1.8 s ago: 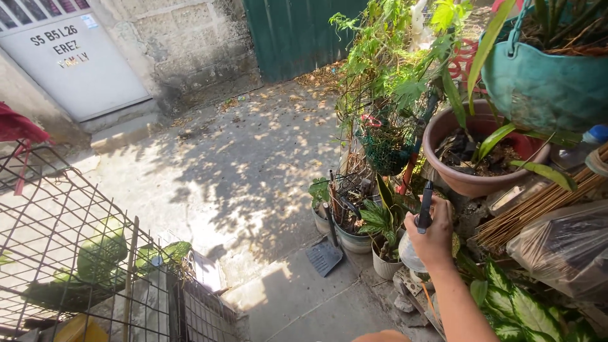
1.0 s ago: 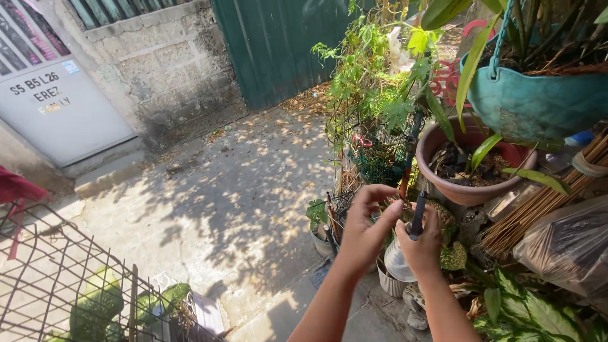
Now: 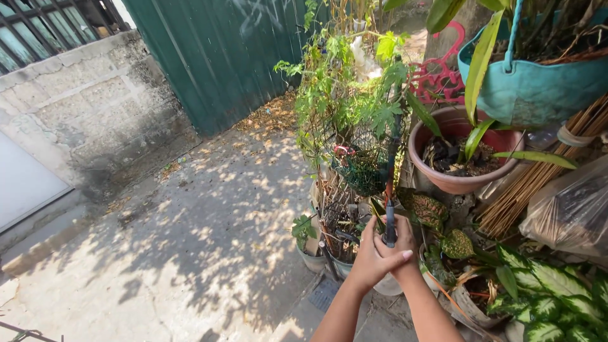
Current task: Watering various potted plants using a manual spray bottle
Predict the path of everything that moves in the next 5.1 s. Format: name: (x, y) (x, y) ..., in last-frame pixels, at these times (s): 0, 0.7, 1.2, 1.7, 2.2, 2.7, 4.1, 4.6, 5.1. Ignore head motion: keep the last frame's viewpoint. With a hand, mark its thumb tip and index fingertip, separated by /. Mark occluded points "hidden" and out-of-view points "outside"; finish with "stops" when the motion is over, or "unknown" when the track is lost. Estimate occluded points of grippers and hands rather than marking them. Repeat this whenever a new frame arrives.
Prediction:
left hand: (409, 254)/(374, 219) (403, 255)/(369, 225) (404, 256)/(373, 227) (402, 255)/(367, 227) (403, 256)/(366, 228) stops
right hand: (376, 232)/(383, 212) (374, 237)/(379, 218) (374, 239)/(381, 219) (372, 240)/(378, 219) (373, 240)/(380, 219) (372, 242)/(379, 225) (375, 241)/(383, 229) (372, 243)/(376, 228) (375, 241)/(383, 226)

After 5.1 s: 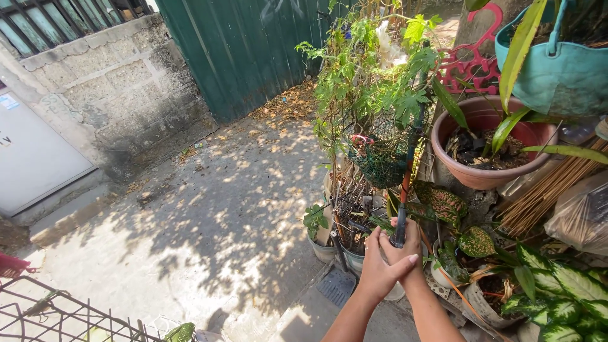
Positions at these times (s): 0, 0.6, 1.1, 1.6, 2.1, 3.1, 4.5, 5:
translucent spray bottle with black trigger head: (396, 256) (424, 259) (415, 259) (391, 262) (390, 261) (391, 254) (394, 251) (397, 250)
left hand: (415, 256)/(379, 228) (439, 274)/(420, 242) (432, 268)/(400, 235) (408, 257)/(371, 233) (407, 255)/(369, 233) (408, 254)/(370, 230) (412, 255)/(373, 229) (417, 256)/(378, 227)
right hand: (386, 237)/(395, 222) (422, 242)/(439, 232) (409, 242)/(422, 230) (378, 245)/(382, 231) (373, 242)/(380, 227) (377, 238)/(380, 219) (381, 234)/(387, 216) (387, 232)/(396, 218)

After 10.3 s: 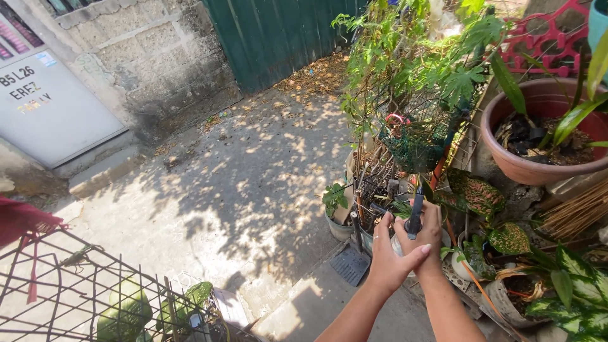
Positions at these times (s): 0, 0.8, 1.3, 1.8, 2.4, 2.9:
translucent spray bottle with black trigger head: (408, 237) (412, 245) (406, 252) (408, 250) (409, 245) (420, 248)
left hand: (427, 248)/(389, 214) (434, 256)/(389, 216) (426, 246)/(389, 215) (426, 246)/(389, 217) (428, 247)/(390, 216) (366, 235)/(348, 204)
right hand: (401, 222)/(413, 204) (394, 224)/(409, 206) (399, 230)/(405, 220) (399, 229)/(407, 218) (398, 223)/(413, 208) (404, 226)/(423, 198)

